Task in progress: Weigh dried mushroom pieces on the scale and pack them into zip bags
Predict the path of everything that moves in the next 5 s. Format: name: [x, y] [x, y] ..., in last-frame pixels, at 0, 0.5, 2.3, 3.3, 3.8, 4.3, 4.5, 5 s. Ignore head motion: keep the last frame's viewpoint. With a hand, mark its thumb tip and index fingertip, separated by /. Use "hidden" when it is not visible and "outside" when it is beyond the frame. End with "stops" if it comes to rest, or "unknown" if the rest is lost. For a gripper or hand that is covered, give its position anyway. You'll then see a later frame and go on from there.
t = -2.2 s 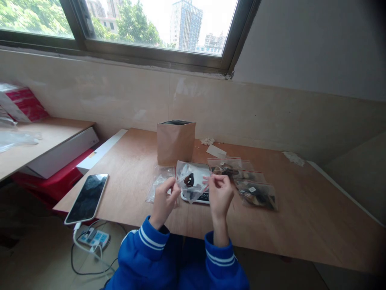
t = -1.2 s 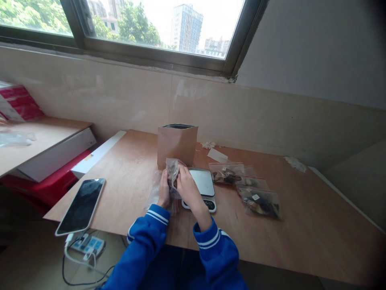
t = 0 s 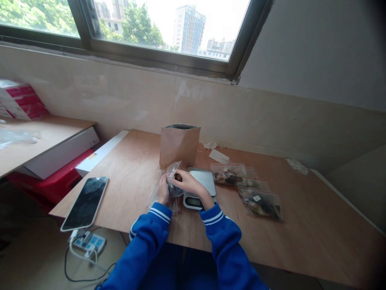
handful of dried mushroom pieces: [178, 176] [182, 162] hidden hidden hidden hidden hidden hidden
handful of dark dried mushroom pieces: hidden hidden hidden hidden hidden [176, 172] [186, 149] [178, 115]
right hand: [172, 179]/[170, 178] [183, 164]/[179, 158] [177, 125]/[175, 126] [167, 192]/[161, 177] [164, 185]/[161, 169] [172, 176]/[171, 171] [182, 150]/[181, 145] [177, 117]/[175, 113]

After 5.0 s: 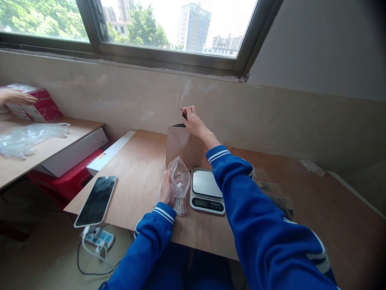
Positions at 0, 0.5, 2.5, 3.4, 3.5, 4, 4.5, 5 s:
clear zip bag with red seal line: [179, 178] [178, 178] [181, 187] [179, 192] stops
clear zip bag with red seal line: [240, 177] [240, 177] [240, 177] [240, 177] [240, 177] [240, 177] [241, 176] [271, 219]
right hand: [184, 117]/[181, 113] [185, 122]/[183, 116] [183, 166]/[181, 169] [179, 191]/[181, 187] [181, 193]/[183, 190] [230, 186]/[228, 175] [231, 180]/[228, 178] [252, 203]/[249, 200]

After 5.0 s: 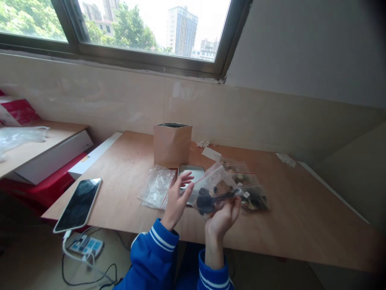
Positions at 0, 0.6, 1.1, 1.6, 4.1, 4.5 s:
clear zip bag with red seal line: [214, 192] [179, 191] [180, 191] [183, 196] [164, 177] [163, 175]
left hand: [192, 184]/[191, 175] [182, 183]/[183, 191] [186, 184]/[188, 192] [192, 191]/[188, 202] [159, 171]/[164, 170] [156, 169]/[164, 170]
right hand: [228, 193]/[226, 190] [182, 192]/[182, 188] [186, 193]/[182, 192] [196, 193]/[193, 197] [160, 177]/[163, 171] unknown

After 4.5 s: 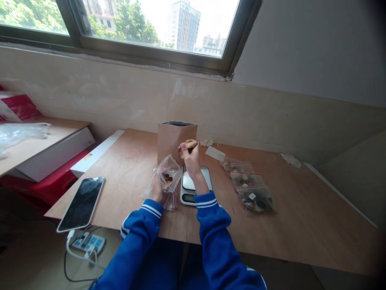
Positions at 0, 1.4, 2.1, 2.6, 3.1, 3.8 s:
handful of dark dried mushroom pieces: [168, 177] [167, 177] [167, 179] [164, 180] [165, 181] [182, 149]

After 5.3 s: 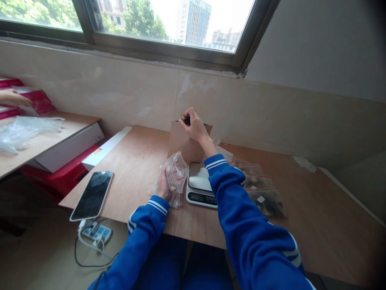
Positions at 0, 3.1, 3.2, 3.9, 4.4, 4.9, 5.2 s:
clear zip bag with red seal line: [175, 173] [176, 175] [178, 175] [186, 182] [172, 194] stops
clear zip bag with white sticker: [267, 203] [267, 203] [267, 203] [267, 203] [267, 203] [266, 203] [273, 211]
left hand: [165, 166]/[176, 166] [166, 166]/[175, 167] [167, 166]/[175, 166] [176, 168]/[175, 170] [162, 169]/[158, 162] [179, 182]/[179, 172] [193, 184]/[192, 169]
right hand: [181, 121]/[183, 117] [193, 133]/[188, 132] [188, 149]/[189, 148] [185, 187]/[189, 185] [245, 203]/[246, 199] [257, 211]/[264, 204] [275, 218]/[276, 212]

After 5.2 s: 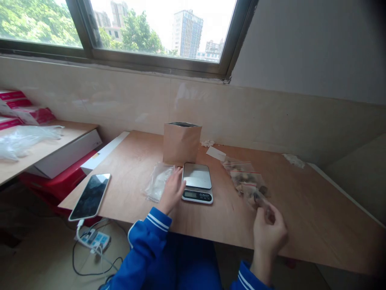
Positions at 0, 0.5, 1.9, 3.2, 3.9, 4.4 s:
clear zip bag with white sticker: [258, 201] [199, 188] [179, 175] [191, 169] [177, 166] [176, 168]
left hand: [186, 181]/[185, 168] [199, 185]/[193, 190] [183, 173]/[179, 183] [172, 169]/[172, 181] [169, 162]/[178, 164] [169, 165]/[174, 164]
right hand: [261, 208]/[263, 203] [208, 190]/[218, 181] [184, 178]/[180, 180] [211, 160]/[212, 166] [171, 162]/[169, 163] [172, 166]/[171, 168]

